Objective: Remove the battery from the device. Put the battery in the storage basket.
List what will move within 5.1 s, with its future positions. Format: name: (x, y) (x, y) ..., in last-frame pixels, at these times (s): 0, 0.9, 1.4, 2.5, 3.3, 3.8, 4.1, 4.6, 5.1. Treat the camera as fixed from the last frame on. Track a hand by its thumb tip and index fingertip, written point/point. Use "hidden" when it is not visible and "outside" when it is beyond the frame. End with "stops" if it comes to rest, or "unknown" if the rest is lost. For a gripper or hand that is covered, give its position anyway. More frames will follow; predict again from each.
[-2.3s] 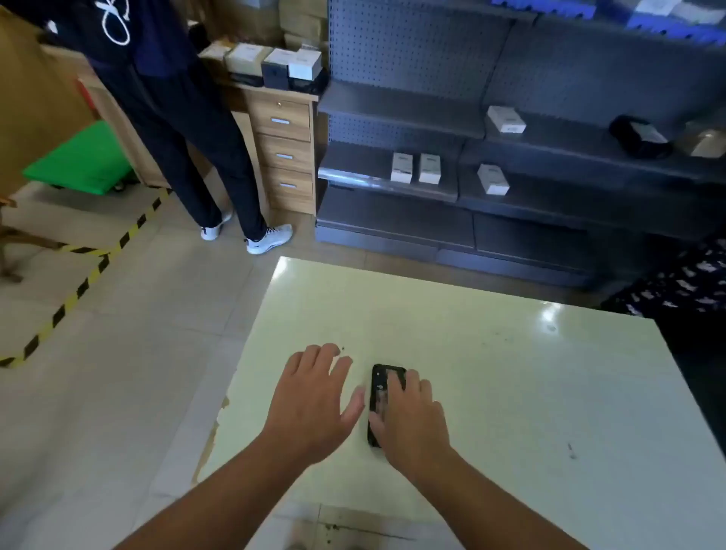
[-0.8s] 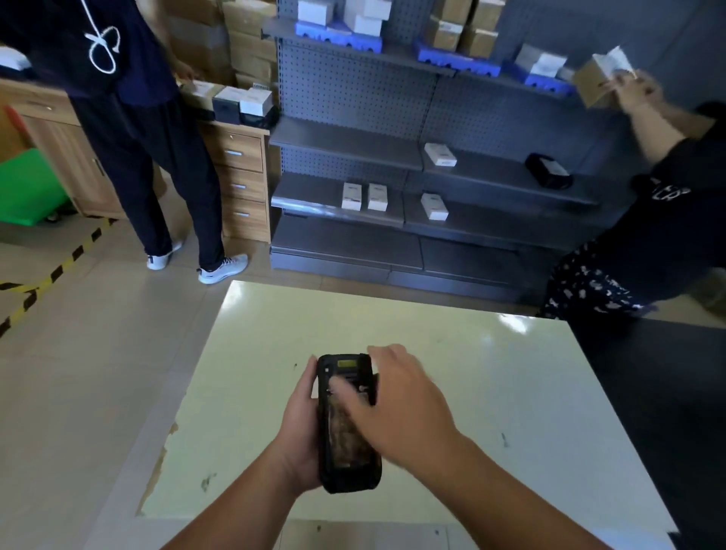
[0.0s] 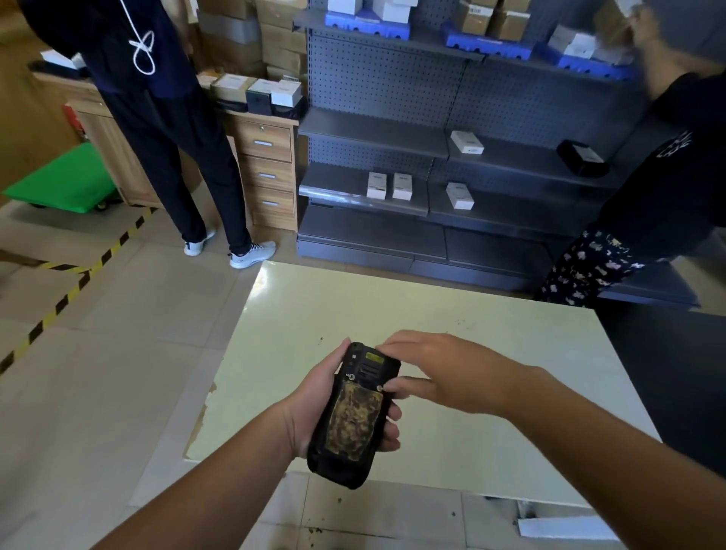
black handheld scanner: (354, 415) (352, 367) (360, 364) (358, 367) (346, 373) (335, 378) (336, 381) (349, 379) (357, 384)
worn brown battery cover: (354, 421) (351, 374) (360, 374) (367, 375) (372, 349) (401, 374) (405, 382) stops
left hand: (363, 337)/(403, 397) (335, 307)/(383, 329) (337, 306)/(383, 329) (331, 307)/(381, 330) (323, 322)/(374, 340) (325, 333)/(360, 350) (319, 337)/(356, 354) (334, 338)/(368, 363) (338, 342)/(376, 361)
right hand: (384, 376)/(371, 363) (332, 330)/(352, 316) (345, 319)/(359, 303) (375, 335)/(366, 308) (357, 359)/(368, 311) (394, 376)/(407, 360) (372, 351)/(377, 333) (349, 397)/(351, 354) (369, 371)/(362, 352)

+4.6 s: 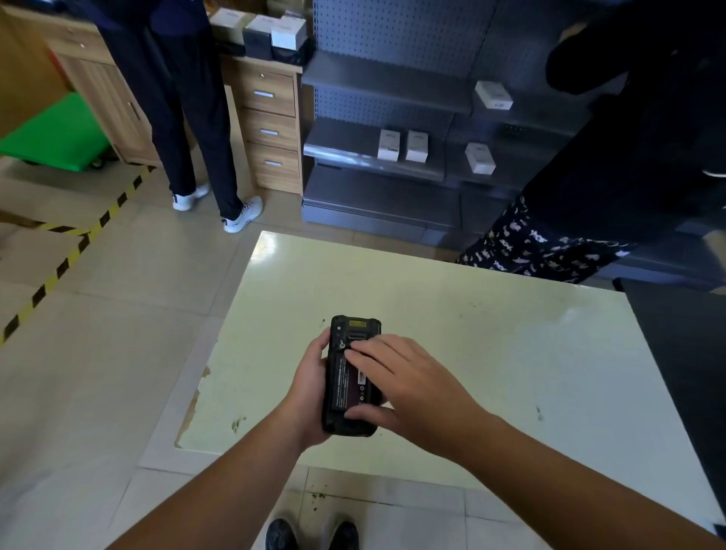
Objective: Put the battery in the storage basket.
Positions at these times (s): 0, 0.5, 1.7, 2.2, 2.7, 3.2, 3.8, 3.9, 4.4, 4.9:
black handheld scanner: (352, 376) (361, 382) (335, 365) (309, 364) stops
black battery with label: (351, 383) (357, 367) (407, 417) (433, 403) (590, 427) outside outside outside outside outside
left hand: (335, 332)/(374, 366) (340, 338)/(383, 361) (348, 363)/(326, 323) (363, 358)/(341, 334) (577, 435)/(551, 406) outside outside outside outside outside
right hand: (350, 408)/(354, 354) (375, 378)/(367, 353) (389, 418)/(400, 397) (423, 404)/(431, 379) (602, 441)/(612, 415) outside outside outside outside outside

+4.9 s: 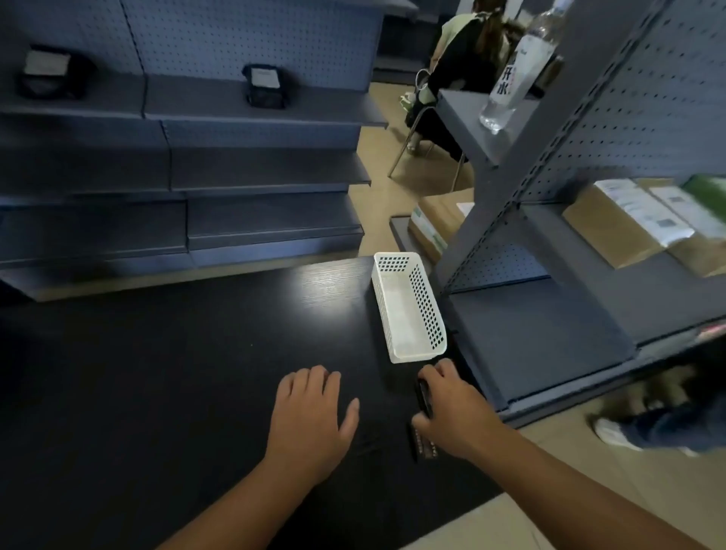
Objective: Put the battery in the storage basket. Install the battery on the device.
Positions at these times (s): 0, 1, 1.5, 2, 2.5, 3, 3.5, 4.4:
black battery with label: (424, 397) (405, 337) (406, 343) (406, 343) hidden hidden hidden hidden
black battery with label: (424, 443) (424, 443) (415, 443) (141, 547) outside hidden hidden hidden
left hand: (352, 404)/(330, 388) (333, 391)/(312, 388) (291, 458)/(264, 451) outside unknown
right hand: (414, 415)/(423, 387) (408, 349)/(405, 330) (416, 464)/(401, 425) outside/(107, 515) outside unknown

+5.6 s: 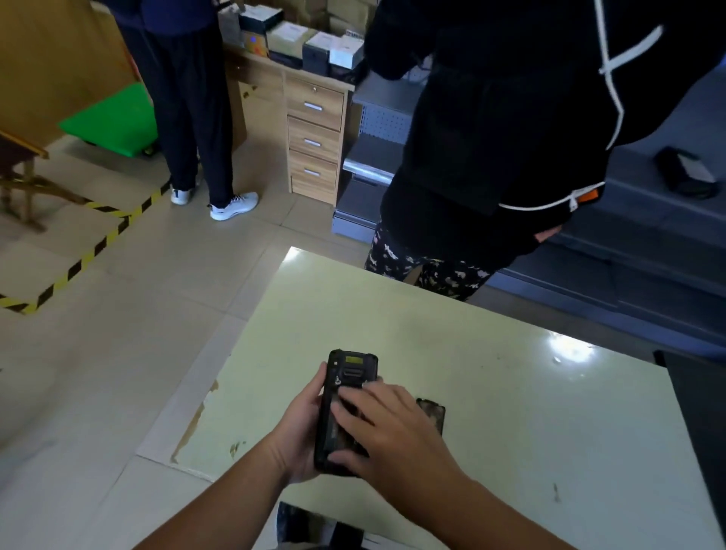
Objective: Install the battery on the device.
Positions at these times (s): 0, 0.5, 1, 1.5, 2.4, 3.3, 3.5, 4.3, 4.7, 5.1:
black handheld scanner: (343, 412) (344, 404) (332, 418) (334, 403) (351, 375) (360, 373) (361, 373) (365, 381) (370, 381) (381, 383)
worn brown battery cover: (432, 416) (432, 416) (432, 416) (422, 424) (370, 367) (368, 378) (368, 382) (369, 389) (373, 392) (382, 391)
black battery with label: (340, 422) (343, 413) (333, 423) (335, 409) (351, 383) (350, 379) (349, 380) hidden hidden hidden
left hand: (328, 361)/(374, 387) (327, 353)/(381, 381) (324, 369)/(368, 399) (324, 358)/(369, 385) (332, 335)/(381, 356) (336, 323)/(385, 348) (339, 322)/(388, 354) (347, 325)/(404, 363) (351, 323)/(413, 364) (369, 324)/(424, 367)
right hand: (332, 460)/(338, 414) (340, 422)/(332, 393) (398, 404)/(423, 387) (413, 416)/(435, 400) (353, 368)/(367, 341) (347, 382)/(361, 344) (346, 390)/(358, 349) (346, 391)/(389, 332) (349, 393)/(363, 368) (353, 395)/(404, 337)

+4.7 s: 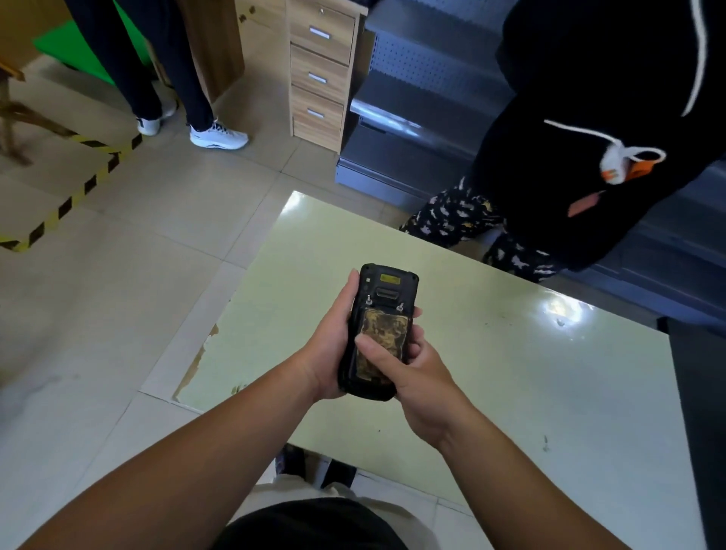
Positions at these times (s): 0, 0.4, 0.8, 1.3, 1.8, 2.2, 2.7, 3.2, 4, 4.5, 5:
black handheld scanner: (378, 332) (391, 334) (399, 335) (411, 326) (409, 323) (397, 318) (378, 316) (375, 311) (366, 320) (362, 315) (366, 326)
worn brown battery cover: (381, 342) (392, 342) (401, 343) (412, 335) (417, 328) (411, 325) (403, 320) (389, 308) (366, 327) (361, 324) (368, 334)
left hand: (362, 271)/(424, 317) (381, 273)/(436, 320) (393, 275)/(441, 320) (424, 288)/(444, 316) (392, 272)/(448, 307) (387, 267)/(433, 300) (368, 268)/(415, 304) (365, 262)/(410, 295) (353, 264)/(402, 299) (374, 290)/(394, 305) (375, 293)/(382, 300)
right hand: (356, 342)/(371, 318) (362, 344)/(418, 289) (378, 339)/(408, 310) (418, 310)/(418, 301) (399, 343)/(420, 290) (387, 348)/(414, 288) (378, 337)/(406, 288) (368, 322)/(379, 271) (347, 328)/(406, 251) (381, 296)/(367, 292) (389, 297)/(378, 310)

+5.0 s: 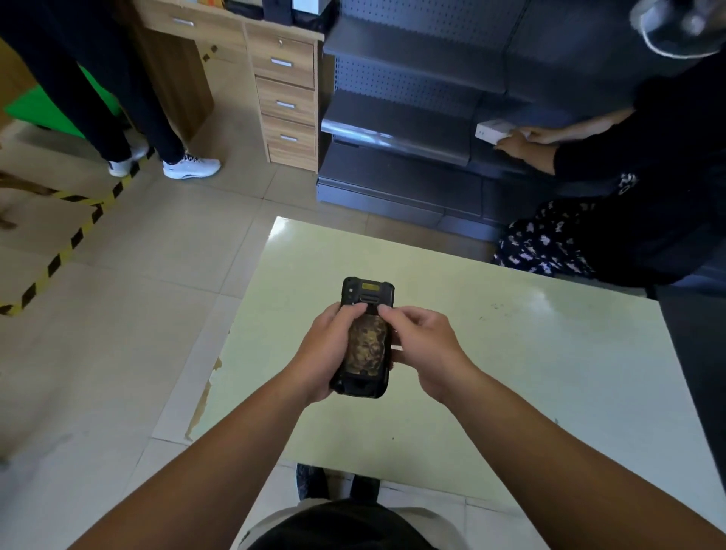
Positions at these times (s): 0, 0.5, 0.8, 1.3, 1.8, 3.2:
black handheld scanner: (363, 337) (374, 333) (379, 337) (389, 342) (386, 352) (398, 361)
worn brown battery cover: (365, 345) (374, 342) (380, 346) (390, 350) stops
left hand: (366, 304)/(374, 310) (368, 306)/(388, 316) (373, 310)/(396, 324) (376, 308)/(386, 322) (373, 318)/(381, 334) (354, 318)/(369, 340)
right hand: (380, 306)/(372, 320) (396, 310)/(378, 310) (402, 316)/(386, 320) (408, 313)/(400, 332) (407, 328)/(402, 345) (369, 355)/(395, 316)

